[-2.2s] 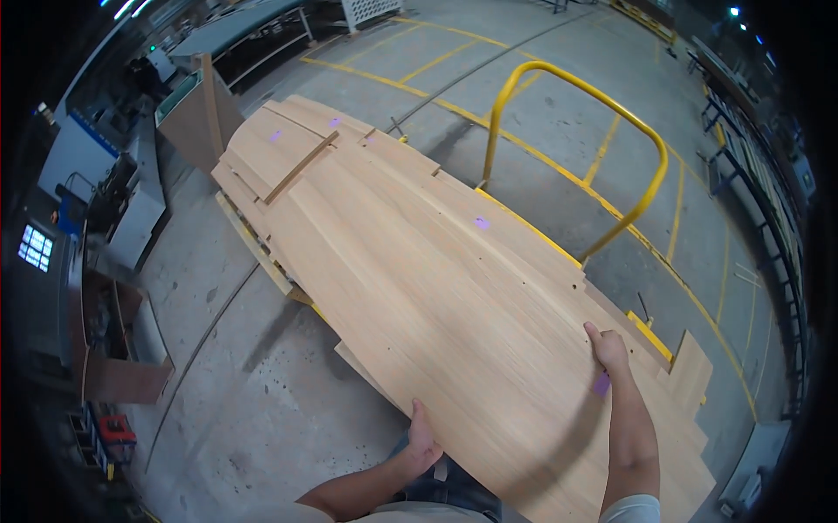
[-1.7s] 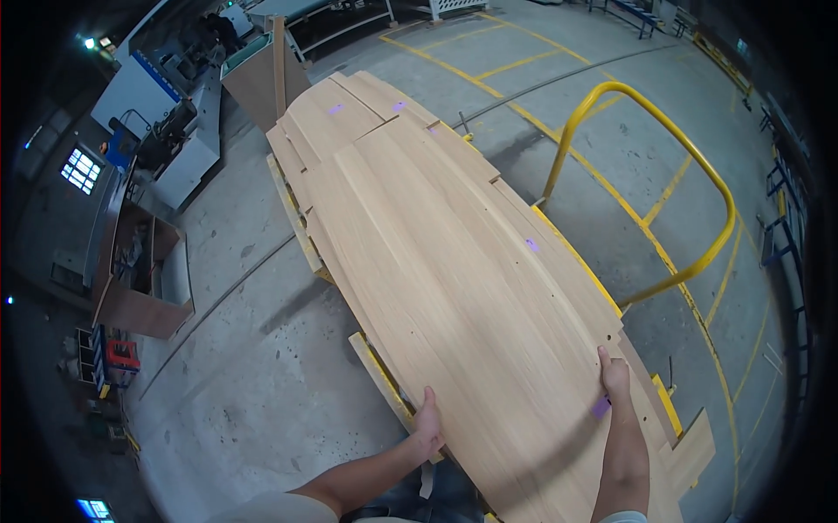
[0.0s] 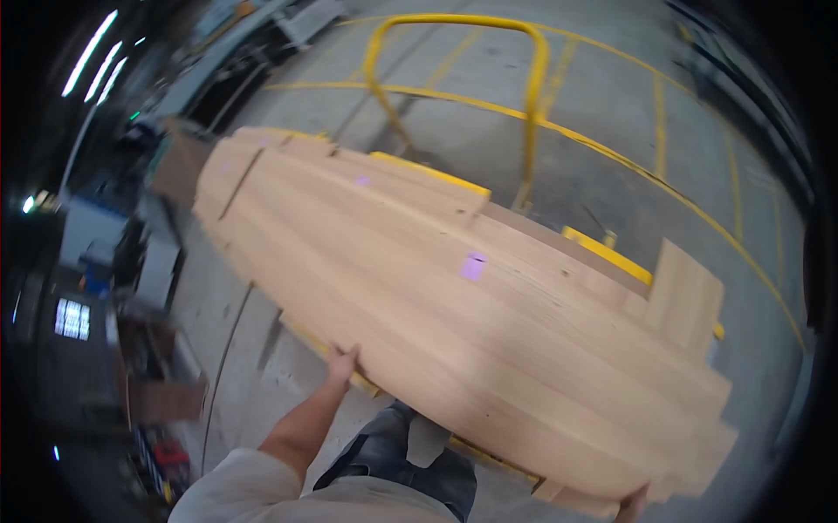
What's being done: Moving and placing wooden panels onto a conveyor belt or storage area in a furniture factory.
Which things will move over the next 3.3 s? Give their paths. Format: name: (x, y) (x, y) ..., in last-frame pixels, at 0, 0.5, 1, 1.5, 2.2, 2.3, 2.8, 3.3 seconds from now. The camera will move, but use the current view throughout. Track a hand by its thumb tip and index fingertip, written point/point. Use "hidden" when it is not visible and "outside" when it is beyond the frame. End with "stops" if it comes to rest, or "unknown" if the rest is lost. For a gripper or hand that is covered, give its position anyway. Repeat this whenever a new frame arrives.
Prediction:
long light wood panel: (419, 314) (434, 319) (436, 313) (453, 312) (424, 283) stops
left hand: (366, 347)/(357, 343) (370, 350)/(344, 339) (378, 342)/(347, 335) (371, 391)/(359, 373) (334, 459)/(337, 450) (329, 482)/(332, 475) (330, 513)/(335, 512) (276, 504)/(282, 502)
right hand: (655, 478)/(645, 475) (661, 472)/(644, 487) (663, 463)/(660, 478) (639, 459)/(653, 460) (552, 426)/(584, 414) (533, 424)/(565, 411) (355, 458)/(367, 450) (300, 414)/(308, 408)

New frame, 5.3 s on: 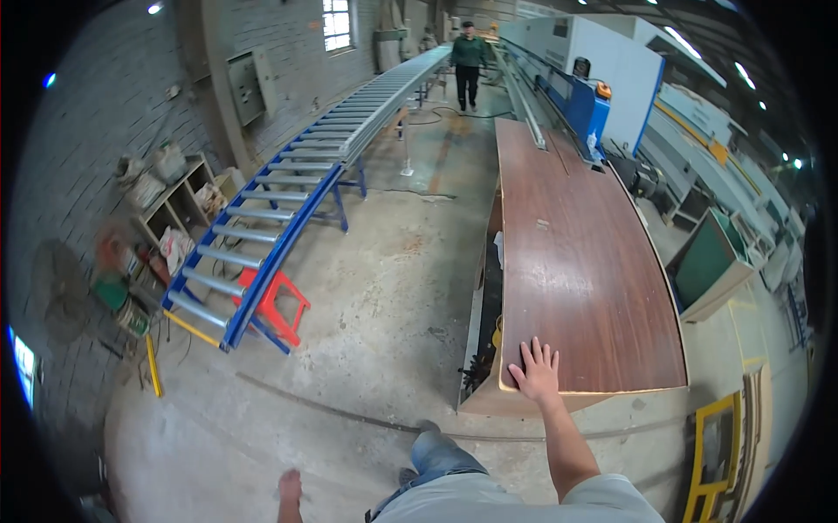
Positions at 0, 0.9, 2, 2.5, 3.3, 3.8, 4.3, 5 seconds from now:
left hand: (301, 473)/(299, 470) (420, 285)/(416, 286) (514, 193)/(511, 206) (518, 194)/(511, 207) (521, 198)/(514, 210) (519, 193)/(508, 202) (519, 197)/(505, 201) (524, 227)/(513, 213)
right hand: (511, 367)/(525, 344) (533, 328)/(554, 323) (561, 388)/(564, 418) (566, 392)/(552, 416) (565, 410)/(547, 430) (569, 405)/(555, 429) (570, 412)/(559, 437) (595, 392)/(610, 414)

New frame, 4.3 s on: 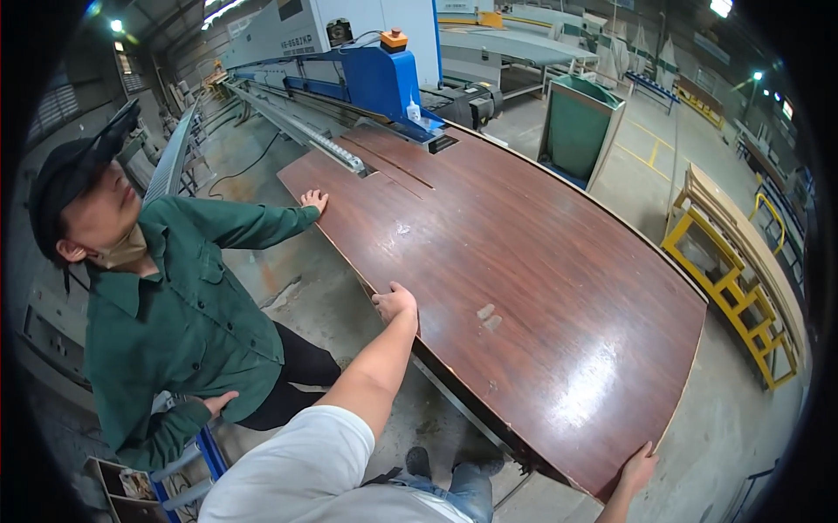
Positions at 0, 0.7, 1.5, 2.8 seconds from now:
left hand: (392, 284)/(378, 300) (444, 329)/(413, 322) (440, 330)/(409, 323) (558, 370)/(559, 358)
right hand: (650, 442)/(652, 456) (653, 405)/(673, 402) (659, 375)/(675, 373) (647, 369)/(659, 355)

